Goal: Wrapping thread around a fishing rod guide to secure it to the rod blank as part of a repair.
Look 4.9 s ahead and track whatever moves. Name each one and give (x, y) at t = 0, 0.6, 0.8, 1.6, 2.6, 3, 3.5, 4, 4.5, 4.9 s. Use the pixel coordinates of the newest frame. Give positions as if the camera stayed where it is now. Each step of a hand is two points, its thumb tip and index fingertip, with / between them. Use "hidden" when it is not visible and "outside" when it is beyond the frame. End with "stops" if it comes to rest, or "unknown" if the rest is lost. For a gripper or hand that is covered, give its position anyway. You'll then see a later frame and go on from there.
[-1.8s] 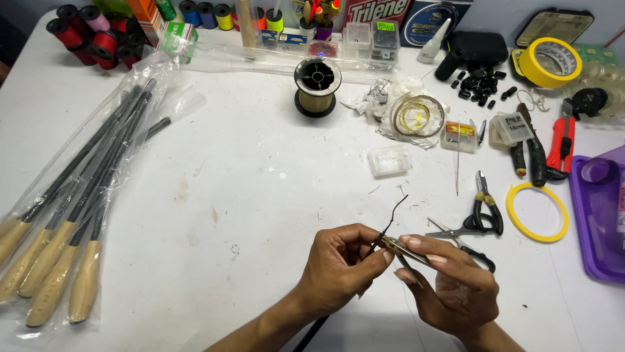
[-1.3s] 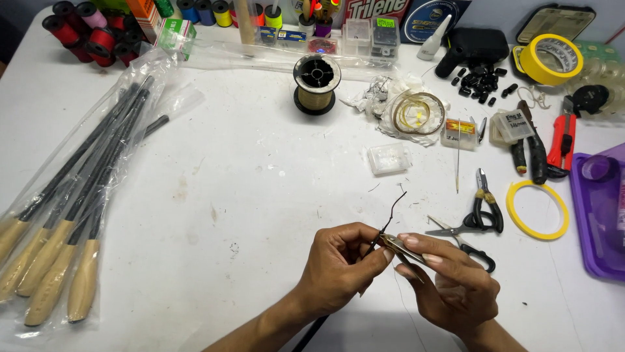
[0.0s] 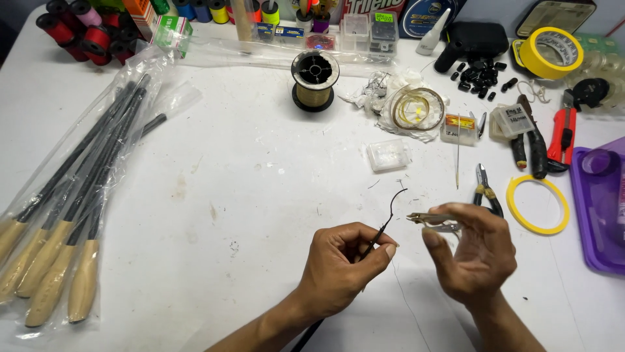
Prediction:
thin black fishing rod with string tip: (372, 245) (373, 243) (371, 241) (326, 199) (359, 199) (363, 199) (373, 213) stops
metal nail clipper: (433, 220) (415, 213) (412, 221) (577, 133) (492, 180) (446, 194) (404, 220) stops
length of fine wrapping thread: (403, 293) (402, 289) (401, 287) (437, 190) (411, 193) stops
left hand: (394, 248)/(394, 252) (392, 249)/(391, 252) (391, 246)/(391, 248) (343, 201)/(345, 208) (354, 209)/(363, 205) (360, 210)/(367, 205) (374, 224)/(376, 212) (374, 225)/(379, 215) stops
right hand: (428, 231)/(453, 209) (404, 222)/(417, 228) (407, 222)/(417, 235) (543, 155)/(566, 146) (501, 177)/(503, 181) (453, 206)/(478, 169) (402, 248)/(438, 230) (405, 249)/(442, 232) (403, 249)/(439, 233) (403, 246)/(437, 233)

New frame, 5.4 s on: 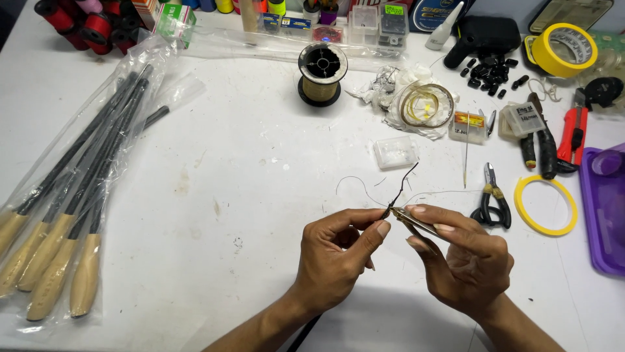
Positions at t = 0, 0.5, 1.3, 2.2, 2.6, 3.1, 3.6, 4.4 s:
metal nail clipper: (415, 222) (440, 217) (421, 227) (436, 214) (444, 207) (448, 210) (407, 216) (392, 258)
left hand: (386, 226)/(388, 215) (388, 229)/(387, 218) (388, 229)/(392, 219) (384, 223)/(389, 218) (381, 220)/(391, 219) (383, 222)/(391, 219) (387, 226)/(389, 218) (392, 232)/(386, 228)
right hand: (412, 244)/(447, 233) (435, 243)/(478, 228) (416, 252)/(456, 239) (427, 236)/(470, 221) (440, 222)/(478, 196) (451, 221)/(454, 217) (402, 233)/(415, 240) (397, 231)/(397, 234)

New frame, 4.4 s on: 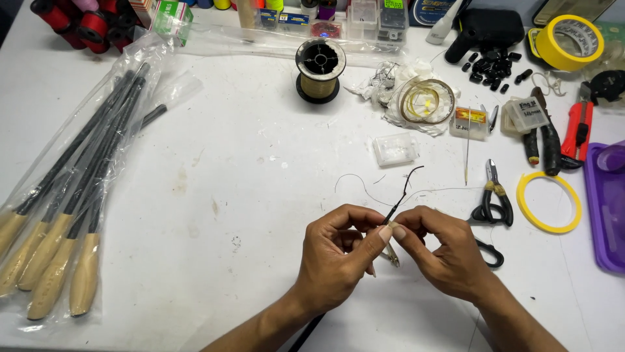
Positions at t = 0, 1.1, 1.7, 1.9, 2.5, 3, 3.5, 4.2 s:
thin black fishing rod with string tip: (388, 218) (407, 236) (402, 226) (401, 223) (374, 199) (362, 196) (364, 199) (357, 193)
length of fine wrapping thread: (422, 191) (422, 191) (422, 191) (422, 191) (422, 191) (422, 191) (422, 191) (440, 190)
left hand: (390, 232)/(384, 227) (407, 247)/(407, 249) (401, 239)/(399, 243) (398, 236)/(393, 248) (374, 211)/(369, 224) (361, 208)/(358, 217) (362, 210)/(359, 217) (357, 205)/(355, 211)
right hand: (395, 230)/(395, 233) (418, 226)/(414, 240) (500, 184)/(494, 170) (479, 199)/(476, 187) (385, 212)/(385, 200) (362, 183)/(364, 173) (382, 190)/(384, 192) (367, 182)/(373, 185)

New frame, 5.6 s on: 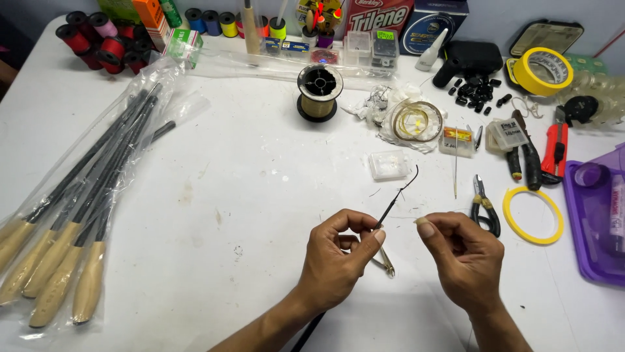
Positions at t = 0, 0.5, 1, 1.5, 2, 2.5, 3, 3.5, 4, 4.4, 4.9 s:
thin black fishing rod with string tip: (381, 221) (397, 231) (404, 236) (393, 241) (409, 241) (425, 243) (404, 237) (405, 237) (408, 237) (403, 239) (394, 245)
length of fine wrapping thread: (402, 218) (412, 197) (425, 197) (385, 221) (429, 195) (478, 174) hidden hidden hidden hidden (399, 219)
left hand: (382, 233)/(377, 232) (395, 246)/(391, 246) (401, 252)/(396, 253) (397, 249)/(387, 238) (391, 241)/(400, 258) (409, 268)/(397, 271) (401, 252)/(396, 250) (399, 253)/(406, 238) (401, 255)/(408, 240) (401, 251)/(397, 253) (395, 254)/(398, 248)
right hand: (423, 226)/(422, 227) (426, 223)/(421, 224) (431, 222)/(423, 220) (406, 243)/(400, 243) (444, 213)/(435, 213) (485, 194)/(476, 191) (423, 230)/(418, 236) (427, 229)/(422, 233) (434, 222)/(427, 224) (422, 232)/(413, 234) (410, 241)/(404, 245)

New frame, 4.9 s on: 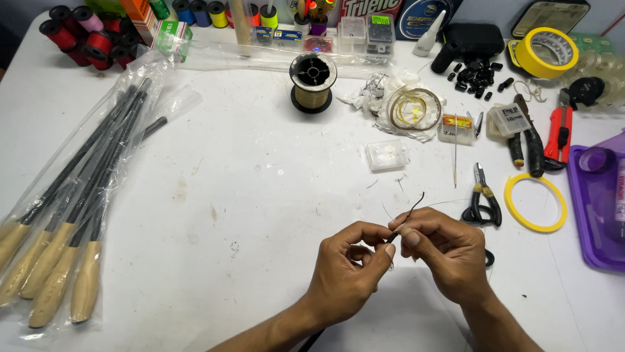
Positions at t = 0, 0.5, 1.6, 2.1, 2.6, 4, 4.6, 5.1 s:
thin black fishing rod with string tip: (391, 239) (386, 230) (385, 233) (385, 229) (388, 232) (403, 232) (400, 241) (398, 246)
length of fine wrapping thread: (389, 214) (398, 225) (398, 231) (399, 234) (403, 234) hidden (406, 245) (409, 244)
left hand: (391, 248)/(395, 242) (387, 240)/(386, 236) (386, 242)/(388, 221) (384, 239)/(392, 219) (382, 239)/(396, 225) (395, 240)/(393, 245) stops
right hand: (407, 234)/(401, 238) (410, 232)/(409, 232) (406, 238)/(408, 240) (409, 245)/(422, 205) (415, 241)/(404, 220) (405, 241)/(403, 232) (417, 247)/(417, 250) (423, 246)/(421, 250)

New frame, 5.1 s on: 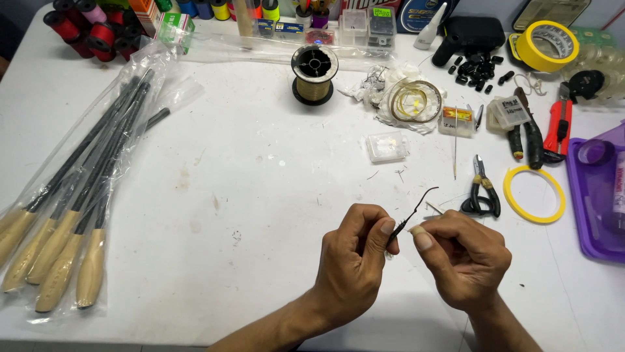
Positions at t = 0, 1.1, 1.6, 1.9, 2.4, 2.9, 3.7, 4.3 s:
thin black fishing rod with string tip: (396, 231) (402, 229) (398, 228) (400, 231) (401, 231) (389, 244) (383, 213) (381, 212)
length of fine wrapping thread: (407, 231) hidden hidden hidden hidden hidden (401, 219) (401, 220)
left hand: (389, 224)/(389, 230) (395, 227)/(393, 235) (392, 226)/(390, 234) (392, 226)/(392, 236) (394, 225)/(389, 233) (395, 244)/(399, 224) (379, 225)/(386, 210) (377, 225)/(382, 213)
right hand: (422, 232)/(420, 236) (420, 241)/(417, 236) (412, 241)/(410, 237) (411, 241)/(406, 236) (410, 238)/(405, 238) (415, 233)/(409, 232) (420, 228)/(419, 232) (424, 226)/(425, 232)

